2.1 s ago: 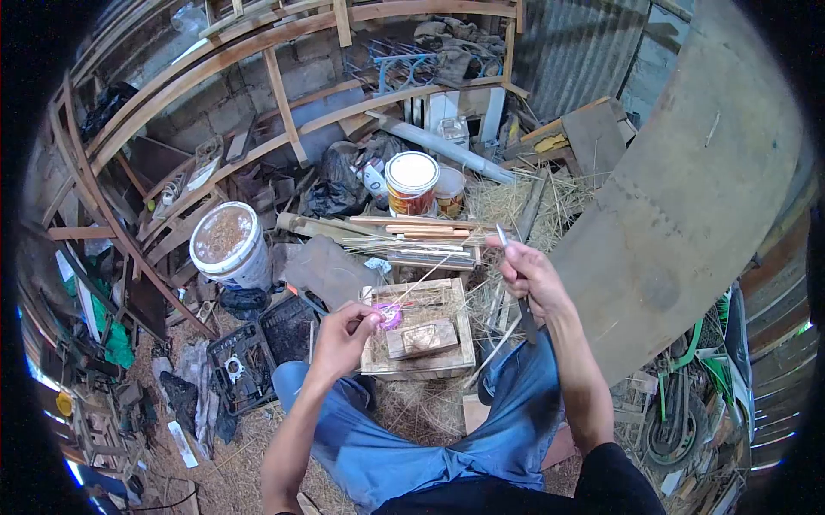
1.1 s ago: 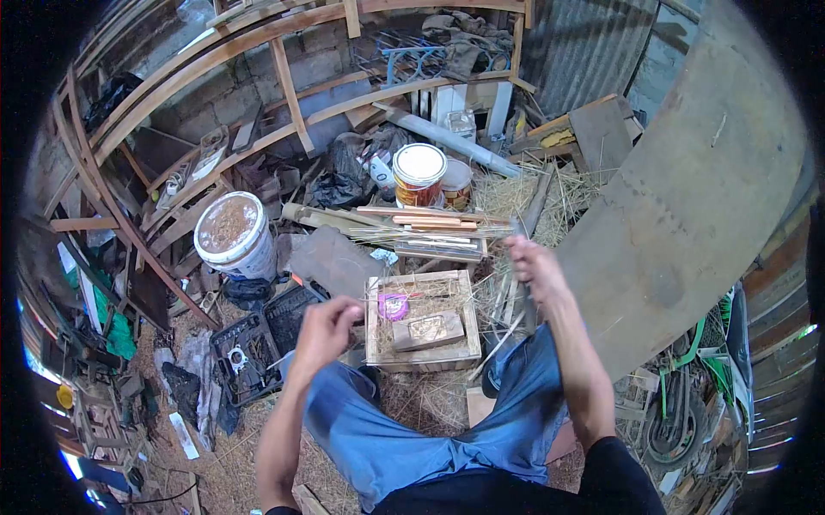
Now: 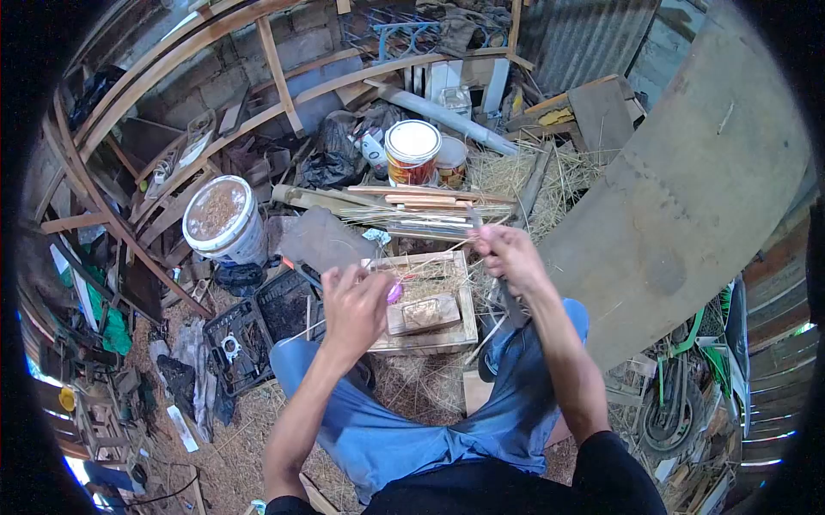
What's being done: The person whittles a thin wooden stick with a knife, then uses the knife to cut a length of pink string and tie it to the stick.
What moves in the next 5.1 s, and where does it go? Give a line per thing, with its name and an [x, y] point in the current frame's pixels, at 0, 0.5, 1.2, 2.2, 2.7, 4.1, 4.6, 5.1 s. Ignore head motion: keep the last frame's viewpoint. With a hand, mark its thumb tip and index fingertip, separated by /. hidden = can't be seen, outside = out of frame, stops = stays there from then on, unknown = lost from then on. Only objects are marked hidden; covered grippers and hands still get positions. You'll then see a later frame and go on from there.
knife with dark handle: [498, 268] [478, 280] [463, 291] [497, 271] [493, 267] [466, 267] [455, 297] [502, 261]
thin wooden stick: [393, 283] [418, 278] [420, 282] [387, 306] [385, 278] [368, 287] [365, 306] [335, 329]
left hand: [388, 283]/[390, 280] [412, 284]/[413, 278] [412, 288]/[414, 283] [392, 303]/[392, 301] [373, 296]/[373, 293] [363, 295]/[364, 287] [384, 297]/[391, 287] [369, 302]/[370, 296]
right hand: [481, 225]/[471, 233] [462, 238]/[446, 247] [449, 251]/[434, 255] [483, 226]/[472, 237] [467, 239]/[472, 218] [450, 234]/[433, 228] [437, 254]/[418, 265] [493, 225]/[482, 228]

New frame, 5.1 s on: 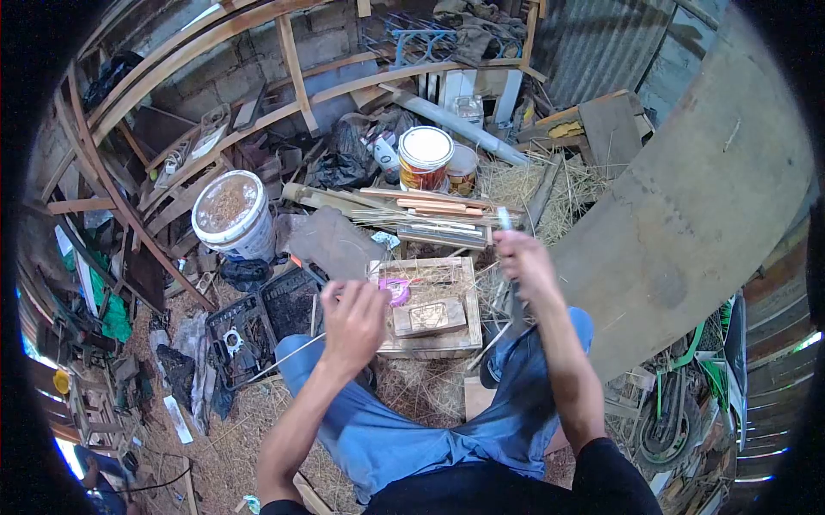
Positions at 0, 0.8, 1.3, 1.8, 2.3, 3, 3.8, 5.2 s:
knife with dark handle: [512, 267] [521, 275] [492, 277] [453, 310] [501, 256] [499, 289] [471, 303] [529, 275]
thin wooden stick: [348, 324] [376, 305] [344, 253] [410, 185] [513, 178] [512, 232] [523, 194] [504, 254]
left hand: [383, 300]/[385, 294] [389, 300]/[386, 299] [381, 262]/[383, 254] [427, 264]/[428, 261] [424, 279]/[428, 275] [419, 301]/[416, 295] [439, 277]/[442, 279] [421, 294]/[422, 302]
right hand: [505, 231]/[494, 234] [507, 238]/[504, 258] [465, 271]/[465, 277] [427, 278]/[424, 282] [491, 216]/[469, 217] [479, 247]/[463, 263] [455, 271]/[437, 275] [514, 233]/[499, 247]

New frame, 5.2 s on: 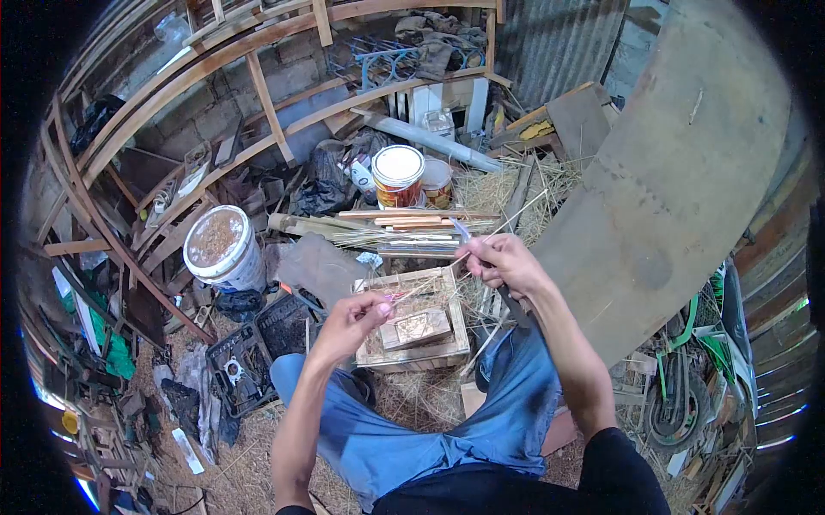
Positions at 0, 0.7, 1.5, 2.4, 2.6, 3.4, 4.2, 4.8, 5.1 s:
knife with dark handle: [491, 273] [476, 295] [529, 260] [437, 285] [439, 288] [463, 286] [441, 299] [485, 271] [537, 251]
thin wooden stick: [464, 256] [450, 246] [424, 268] [444, 236] [446, 240] [456, 251] [449, 237] [425, 266] [356, 272]
left hand: [390, 302]/[392, 310] [384, 287]/[381, 281] [327, 311]/[329, 306] [371, 291]/[369, 286] [363, 296]/[366, 291] [372, 299]/[370, 295] [373, 294]/[374, 288] [335, 311]/[339, 303] [290, 306]/[294, 301]
right hand: [470, 235]/[460, 250] [451, 259]/[441, 263] [520, 215]/[506, 223] [415, 250]/[402, 260] [417, 250]/[406, 261] [442, 249]/[429, 261] [421, 262]/[407, 265] [466, 234]/[458, 249] [532, 203]/[519, 214]

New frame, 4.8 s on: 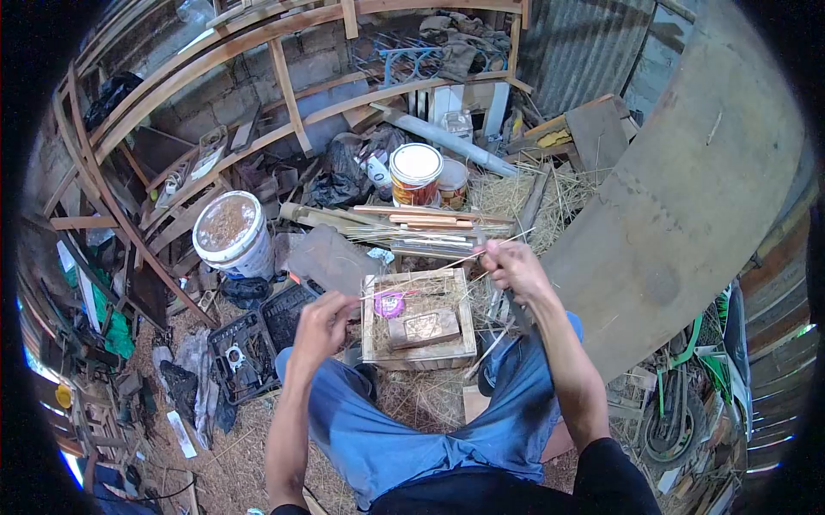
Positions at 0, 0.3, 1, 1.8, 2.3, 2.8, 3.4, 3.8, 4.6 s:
knife with dark handle: [503, 276] [554, 259] [476, 273] [480, 281] [524, 268] [454, 315] [561, 248] [494, 274] [466, 270]
thin wooden stick: [445, 267] [373, 268] [387, 230] [469, 242] [477, 264] [493, 226] [441, 283] [402, 268] [407, 253]
left hand: [350, 306]/[355, 297] [303, 297]/[308, 292] [329, 271]/[330, 266] [401, 318]/[402, 311] [384, 328]/[392, 319] [400, 305]/[409, 294] [340, 321]/[348, 316] [322, 291]/[329, 282] [397, 294]/[400, 285]
right hand: [488, 238]/[477, 252] [553, 212]/[538, 222] [452, 260]/[450, 248] [459, 251]/[443, 260] [512, 225]/[497, 240] [435, 278]/[420, 272] [559, 207]/[548, 216] [471, 260]/[470, 241] [441, 251]/[438, 250]

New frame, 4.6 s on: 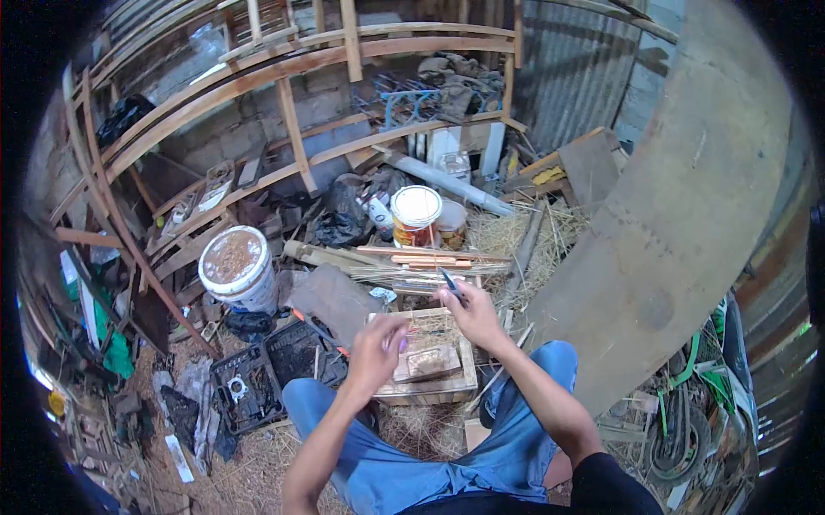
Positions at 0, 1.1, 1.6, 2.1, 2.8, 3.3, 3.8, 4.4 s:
knife with dark handle: [465, 306] [458, 310] [510, 275] [456, 311] [481, 297] [500, 287] [500, 296] [481, 303]
thin wooden stick: [411, 291] [463, 268] [416, 301] [459, 270] [453, 278] [442, 301] [460, 284] [427, 255]
left hand: [402, 329]/[404, 320] [401, 320]/[404, 317] [344, 350]/[348, 349] [405, 317]/[407, 311] [387, 335]/[390, 329] [375, 355]/[380, 355] [388, 340]/[397, 330] [373, 324]/[377, 324]
right hand: [442, 289]/[439, 288] [439, 280]/[428, 295] [504, 241]/[491, 249] [439, 283]/[424, 294] [466, 264]/[450, 270] [493, 250]/[477, 262] [495, 249]/[480, 261] [466, 268]/[450, 262]

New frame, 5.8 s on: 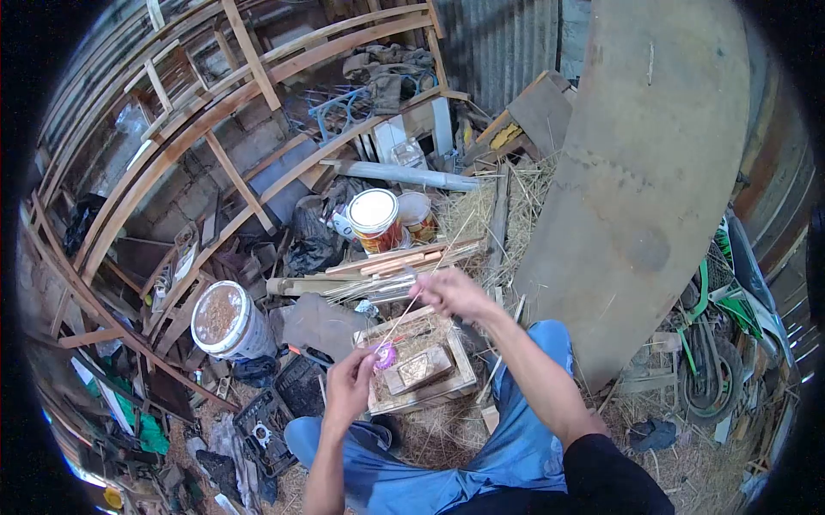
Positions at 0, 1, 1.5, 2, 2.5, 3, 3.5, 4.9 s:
knife with dark handle: [449, 305] [445, 316] [428, 330] [500, 263] [448, 305] [412, 335] [410, 327] [409, 339]
thin wooden stick: [424, 286] [423, 293] [421, 296] [394, 315] [347, 308] [330, 273] [345, 275] [376, 305]
left hand: [372, 355]/[375, 353] [371, 362]/[375, 349] [373, 349]/[373, 340] [330, 369]/[331, 368] [314, 313]/[315, 304] [363, 318]/[366, 311] [362, 321]/[363, 321] [354, 352]/[352, 349]
right hand: [416, 271]/[411, 291] [410, 285]/[406, 303] [398, 295]/[386, 306] [486, 225]/[476, 239] [416, 299]/[418, 295] [379, 326]/[379, 328] [385, 302]/[375, 293] [380, 320]/[369, 316]

